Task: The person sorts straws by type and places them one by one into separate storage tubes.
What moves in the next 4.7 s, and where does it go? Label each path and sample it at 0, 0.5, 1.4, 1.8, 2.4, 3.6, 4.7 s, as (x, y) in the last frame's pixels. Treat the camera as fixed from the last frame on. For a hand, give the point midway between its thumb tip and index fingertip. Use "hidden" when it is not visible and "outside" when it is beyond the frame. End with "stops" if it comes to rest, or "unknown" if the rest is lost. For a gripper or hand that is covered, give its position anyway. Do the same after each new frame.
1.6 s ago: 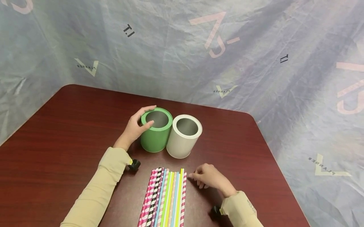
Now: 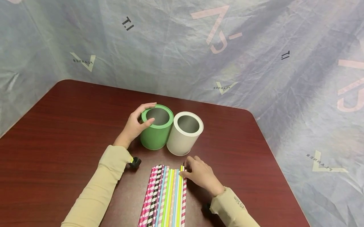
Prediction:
white straw: (182, 197) (182, 197) (184, 196) (187, 194) (191, 188) (197, 166) (195, 165)
right hand: (183, 172) (184, 175) (183, 175) (184, 170) (193, 161) (201, 150) (193, 166)

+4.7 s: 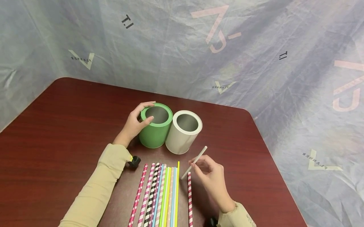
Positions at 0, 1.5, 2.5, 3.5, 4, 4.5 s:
white straw: (194, 163) (177, 106) (166, 115) (162, 112) stops
right hand: (192, 164) (174, 106) (163, 113) (176, 121) (173, 143) (175, 157)

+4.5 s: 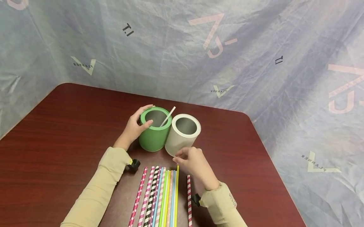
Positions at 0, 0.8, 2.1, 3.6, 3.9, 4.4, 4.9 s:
yellow straw: (177, 196) (177, 197) (180, 195) (184, 161) (184, 157) (187, 157) (196, 136)
right hand: (174, 159) (179, 170) (178, 171) (185, 144) (187, 146) (183, 156) (192, 135)

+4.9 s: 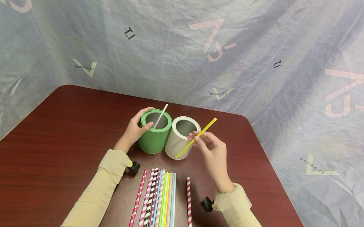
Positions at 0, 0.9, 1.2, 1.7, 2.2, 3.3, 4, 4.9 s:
yellow straw: (196, 138) (181, 117) (178, 115) (176, 116) (168, 124) stops
right hand: (193, 137) (178, 115) (173, 114) (170, 116) (170, 116) (181, 121) (181, 130) (176, 154)

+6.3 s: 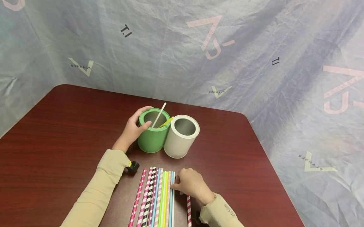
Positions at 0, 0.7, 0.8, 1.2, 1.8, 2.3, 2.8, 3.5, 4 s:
white straw: (173, 199) (176, 199) (177, 198) (178, 193) (185, 185) (184, 176) (185, 168) (191, 137) (190, 127)
right hand: (174, 190) (175, 188) (175, 187) (179, 177) (184, 167) (184, 160) (185, 156) (196, 132) (198, 127)

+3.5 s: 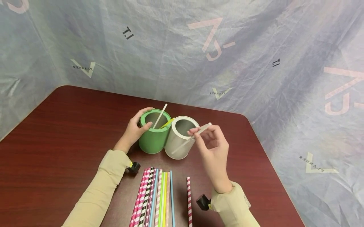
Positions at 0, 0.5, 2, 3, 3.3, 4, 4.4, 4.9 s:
white straw: (192, 138) (191, 128) (168, 123) (162, 125) stops
right hand: (197, 133) (199, 128) (164, 121) (159, 123) (159, 123) (174, 128) (179, 139) (178, 148)

